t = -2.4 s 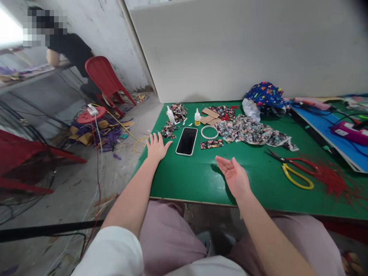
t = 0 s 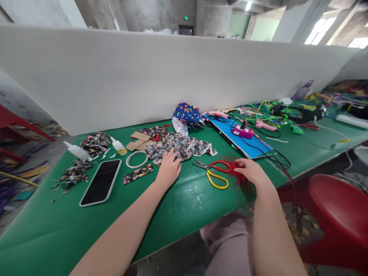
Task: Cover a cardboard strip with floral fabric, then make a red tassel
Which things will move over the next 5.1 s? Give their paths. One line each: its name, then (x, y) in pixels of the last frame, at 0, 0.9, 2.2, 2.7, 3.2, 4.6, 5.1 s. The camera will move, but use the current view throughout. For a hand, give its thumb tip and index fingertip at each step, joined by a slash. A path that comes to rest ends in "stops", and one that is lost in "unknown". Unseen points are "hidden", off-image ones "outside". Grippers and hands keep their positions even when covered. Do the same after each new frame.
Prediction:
yellow-handled scissors: (216, 178) (216, 180) (210, 154) (204, 145) stops
red-handled scissors: (218, 166) (221, 166) (207, 145) (198, 141) stops
loose bunch of red threads: (238, 170) (247, 155) (252, 155) (239, 164) (238, 154) (258, 155) (168, 189)
bundle of red threads: (242, 179) (242, 167) (240, 167) (237, 170) (230, 174) stops
left hand: (180, 163)/(182, 160) (207, 173)/(219, 162) (199, 152)/(206, 138) (195, 146)/(197, 137) (196, 146)/(200, 139) (211, 166)/(211, 162) (168, 189)/(167, 175)
right hand: (235, 168)/(235, 162) (251, 151)/(249, 149) (255, 150)/(252, 150) (237, 163)/(236, 166) (241, 149)/(238, 149) (262, 144)/(260, 145) (169, 185)/(164, 190)

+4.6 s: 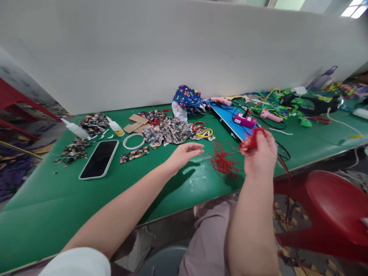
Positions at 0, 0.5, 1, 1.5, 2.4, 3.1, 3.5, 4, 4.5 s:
loose bunch of red threads: (251, 141) (161, 170) (161, 169) (162, 169) (168, 165) (171, 164) stops
bundle of red threads: (223, 163) (223, 163) (223, 163) (223, 163) (223, 163) (221, 159) (222, 156) (210, 154) (220, 144)
left hand: (204, 151)/(205, 148) (159, 170)/(160, 158) (152, 167)/(155, 168) (153, 160)/(160, 157) (165, 161)/(167, 164) (166, 161)/(168, 161) stops
right hand: (259, 131)/(257, 132) (160, 167)/(156, 171) (171, 159)/(172, 164) (171, 159)/(171, 161) (169, 152)/(166, 150) (225, 151)/(225, 152) (230, 154)/(229, 154) (209, 162)/(212, 146) (228, 142)/(225, 138)

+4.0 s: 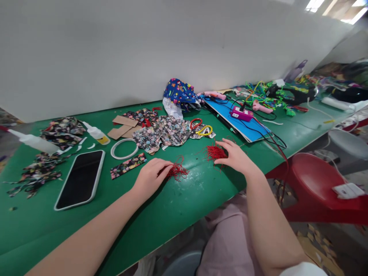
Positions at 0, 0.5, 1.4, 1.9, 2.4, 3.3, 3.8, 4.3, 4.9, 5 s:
loose bunch of red threads: (178, 170) (178, 170) (177, 172) (165, 174) (166, 172) (165, 173) (164, 173) (169, 171) (177, 167) (174, 167)
bundle of red threads: (216, 153) (224, 140) (224, 144) stops
left hand: (172, 168)/(173, 166) (172, 167)/(173, 167) (172, 168)/(175, 167) (140, 124)/(145, 121) (150, 124)/(149, 120) unknown
right hand: (216, 161)/(216, 143) (233, 137)/(228, 133) (185, 162)/(183, 152) (174, 167)/(171, 161) (175, 166)/(170, 163) (172, 168)/(168, 168) (172, 169)/(168, 168) (178, 167)/(177, 169) (187, 148)/(186, 149) (186, 153)/(186, 154)

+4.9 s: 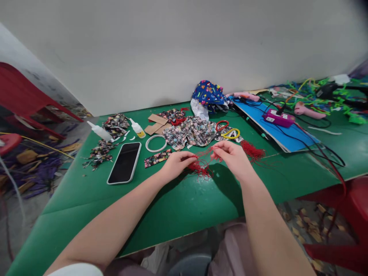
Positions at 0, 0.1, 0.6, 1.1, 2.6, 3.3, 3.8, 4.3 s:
left hand: (197, 158)/(197, 160) (195, 156)/(197, 159) (198, 159)/(198, 162) (198, 160)/(198, 161) (197, 161)/(200, 155) (197, 161)/(198, 150) (198, 160)/(198, 154) (194, 156)/(193, 155)
right hand: (213, 149)/(211, 150) (212, 154)/(210, 156) (192, 168)/(190, 152) (203, 159)/(200, 162) (197, 164)/(195, 159) (201, 159)/(197, 157) (208, 151)/(205, 147) (216, 144)/(215, 140)

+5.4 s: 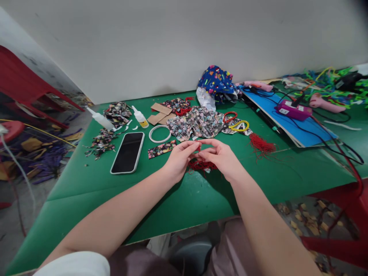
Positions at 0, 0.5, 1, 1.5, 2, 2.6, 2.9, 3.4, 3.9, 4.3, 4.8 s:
left hand: (200, 144)/(200, 146) (202, 149)/(202, 149) (206, 153)/(205, 155) (199, 143)/(198, 146) (204, 150)/(205, 151) (198, 145)/(199, 145) (199, 144)/(198, 146) (197, 141)/(196, 142) (191, 136)/(191, 136) (192, 137)/(193, 138) (206, 151)/(205, 153)
right hand: (199, 153)/(198, 142) (208, 141)/(203, 148) (211, 142)/(209, 142) (222, 137)/(220, 136) (205, 147)/(204, 147) (212, 141)/(211, 141) (217, 138)/(215, 140) (197, 157)/(197, 160) (196, 162)/(195, 165) (201, 153)/(201, 154) (206, 147)/(205, 147)

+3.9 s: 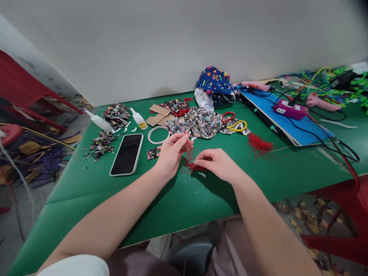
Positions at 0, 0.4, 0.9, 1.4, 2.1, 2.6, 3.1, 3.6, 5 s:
loose bunch of red threads: (194, 163) (199, 163) (203, 163) (204, 164) (205, 163) (207, 162) (204, 163) stops
left hand: (189, 137)/(189, 137) (190, 138)/(191, 139) (205, 151)/(203, 154) (203, 150)/(203, 152) (193, 152)/(191, 151) (191, 150)/(193, 154) (189, 138)/(190, 143) (199, 143)/(196, 146) (202, 148)/(200, 150)
right hand: (195, 162)/(194, 166) (199, 153)/(199, 155) (204, 147)/(203, 147) (204, 147)/(203, 148) (228, 133)/(226, 134) (224, 134)/(222, 135) (221, 136)/(219, 137) (205, 143)/(204, 145) (204, 144)/(204, 148)

